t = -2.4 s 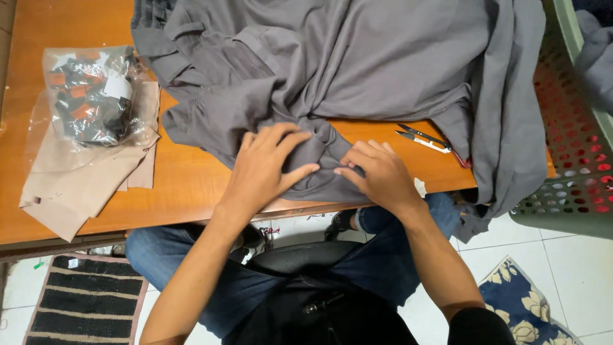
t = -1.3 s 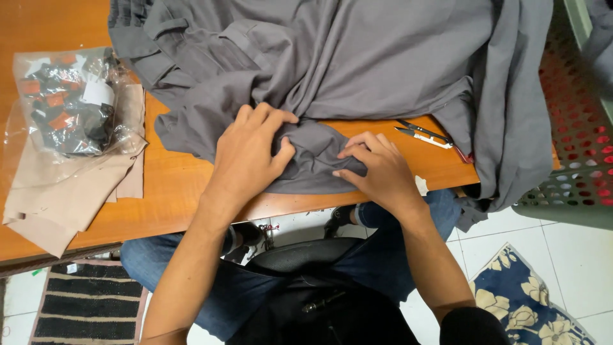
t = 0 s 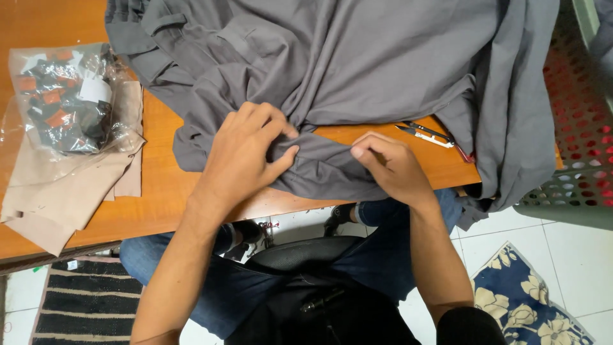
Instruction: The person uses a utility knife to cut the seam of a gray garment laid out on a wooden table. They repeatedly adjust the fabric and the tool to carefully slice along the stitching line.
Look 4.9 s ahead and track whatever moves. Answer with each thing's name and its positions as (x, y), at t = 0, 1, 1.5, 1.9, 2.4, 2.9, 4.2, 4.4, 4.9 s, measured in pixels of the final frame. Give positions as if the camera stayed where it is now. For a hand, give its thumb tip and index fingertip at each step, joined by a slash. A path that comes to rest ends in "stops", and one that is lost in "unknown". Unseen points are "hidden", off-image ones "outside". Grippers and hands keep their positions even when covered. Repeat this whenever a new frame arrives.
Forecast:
gray garment (trousers): (347, 84) (349, 83) (348, 81) (348, 80) (349, 82) (338, 77) (336, 77) (338, 64) (336, 43)
black and silver thread snips: (426, 135) (426, 135) (426, 135) (426, 135) (426, 135) (417, 140) (414, 138) (394, 76) (422, 45)
left hand: (293, 148)/(297, 137) (284, 109)/(288, 104) (305, 158)/(312, 124) (297, 162)/(300, 111) (298, 161)/(301, 105) (289, 172)/(310, 109) (296, 168)/(304, 146) (299, 171)/(309, 142) (301, 125)/(319, 103)
right hand: (352, 150)/(350, 160) (328, 160)/(350, 127) (376, 156)/(368, 155) (362, 157)/(358, 156) (361, 165)/(360, 161) (408, 148)/(414, 129) (375, 139)/(394, 99) (387, 89)/(382, 49) (404, 70)/(407, 28)

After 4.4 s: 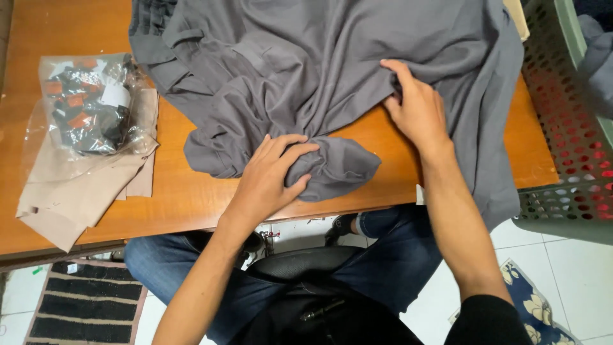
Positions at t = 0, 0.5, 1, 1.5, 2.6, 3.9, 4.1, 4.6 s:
gray garment (trousers): (345, 77) (344, 57) (344, 56) (337, 60) (339, 64) (353, 70) (352, 72) (351, 77)
black and silver thread snips: (397, 88) (423, 60) (376, 84) (357, 140) (355, 95) (388, 169) (389, 164) (394, 158)
left hand: (306, 175)/(316, 147) (309, 131)/(327, 111) (298, 123)/(302, 108) (289, 109)/(288, 114) (300, 121)/(302, 128) (330, 133)/(345, 135) (342, 150)/(354, 144) (349, 162)/(348, 149)
right hand: (390, 101)/(386, 64) (406, 83)/(409, 46) (350, 104)/(356, 109) (345, 129)/(343, 135) (332, 116)/(330, 116) (365, 150)/(361, 150) (361, 151)/(362, 151) (365, 155)/(368, 156)

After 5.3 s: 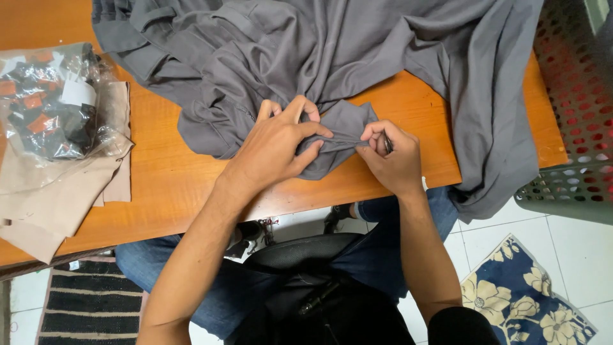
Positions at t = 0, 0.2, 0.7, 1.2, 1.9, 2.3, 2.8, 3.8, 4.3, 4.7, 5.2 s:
black and silver thread snips: (387, 145) (382, 142) (376, 137) (366, 150) (374, 146) (369, 142) (379, 139) (377, 142) (389, 149) (385, 144) (380, 149)
left hand: (319, 145)/(324, 136) (320, 144)/(322, 124) (316, 126)/(316, 125) (309, 107)/(315, 91) (315, 155)/(326, 127) (305, 158)/(321, 120) (300, 159)/(309, 125) (295, 137)/(303, 133) (340, 165)/(342, 151) (341, 149)/(334, 139) (334, 157)/(332, 150)
right hand: (357, 142)/(365, 142) (357, 142)/(361, 139) (338, 136)/(355, 116) (326, 138)/(359, 115) (333, 150)/(344, 131) (332, 144)/(341, 129) (343, 143)/(351, 132) (344, 145)/(351, 136) (354, 150)/(358, 142) (360, 139)/(357, 139) (356, 145)/(352, 147)

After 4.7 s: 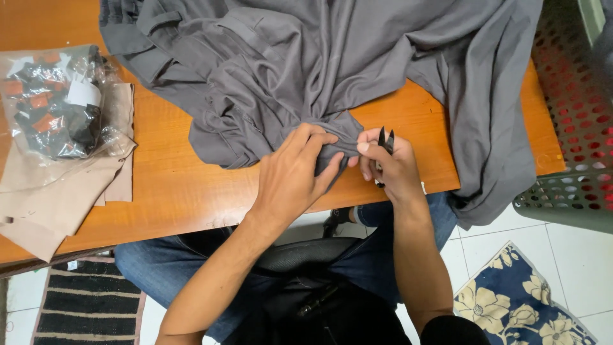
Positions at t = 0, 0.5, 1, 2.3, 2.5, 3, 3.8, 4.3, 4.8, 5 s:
gray garment (trousers): (338, 69) (336, 70) (335, 72) (334, 71) (334, 72) (332, 71) (335, 72) (327, 49) (324, 25) (323, 25)
black and silver thread snips: (383, 150) (378, 155) (372, 171) (354, 180) (351, 179) (349, 178) (388, 168) (352, 54) outside (344, 8)
left hand: (339, 154)/(332, 144) (333, 162)/(330, 155) (330, 166)/(331, 167) (328, 171)/(330, 170) (326, 172)/(330, 171) (326, 172)/(328, 171) (330, 210)/(324, 200) (259, 40)/(268, 58) outside outside/(254, 6)
right hand: (359, 145)/(355, 145) (354, 151)/(351, 152) (378, 171)/(356, 154) (346, 180)/(350, 168) (339, 177)/(347, 167) (338, 176)/(344, 169) (354, 177)/(365, 150) (326, 61)/(332, 67) outside (313, 39)/(329, 20)

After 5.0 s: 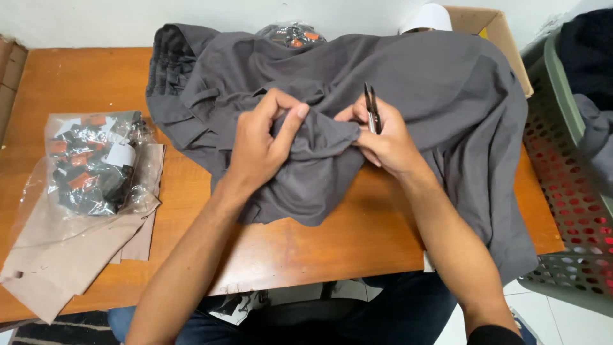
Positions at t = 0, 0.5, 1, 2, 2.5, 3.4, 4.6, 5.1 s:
gray garment (trousers): (350, 117) (340, 117) (340, 121) (336, 122) (332, 121) (336, 123) (343, 125) (342, 124)
black and silver thread snips: (373, 111) (360, 140) (358, 133) (351, 153) (345, 164) (351, 153) (352, 154) (358, 152)
left hand: (302, 107)/(302, 111) (321, 180)/(315, 157) (305, 177)/(311, 146) (303, 177)/(312, 141) (294, 179)/(309, 133) (299, 179)/(318, 139) (309, 171)/(318, 145) (309, 167)/(314, 134)
right hand: (343, 132)/(358, 119) (331, 163)/(354, 146) (332, 149)/(353, 139) (326, 152)/(335, 152) (316, 172)/(322, 166) (330, 162)/(339, 160) (330, 166)/(336, 161) (330, 163)/(335, 151)

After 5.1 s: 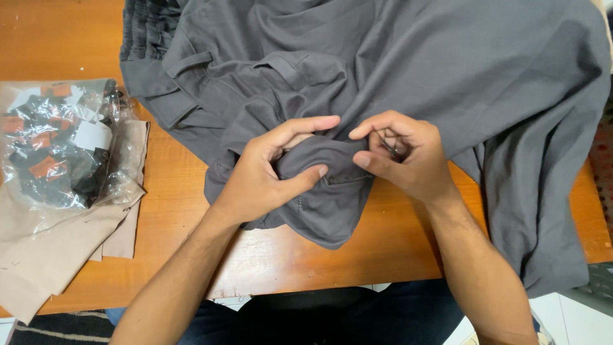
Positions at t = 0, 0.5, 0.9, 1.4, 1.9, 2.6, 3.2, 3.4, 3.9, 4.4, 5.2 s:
black and silver thread snips: (390, 147) (384, 157) (412, 151) (385, 147) (381, 142) (384, 146) (374, 174) (373, 173) (369, 174) stops
left hand: (325, 167)/(334, 122) (326, 172)/(341, 138) (325, 166)/(337, 134) (339, 181)/(336, 155) (324, 165)/(323, 154) (323, 159)/(325, 152) (330, 161)/(327, 160) stops
right hand: (352, 159)/(359, 143) (342, 155)/(349, 151) (376, 166)/(381, 155) (357, 148)/(361, 158) (358, 141)/(367, 160) (374, 146)/(369, 120) (351, 177)/(357, 168) stops

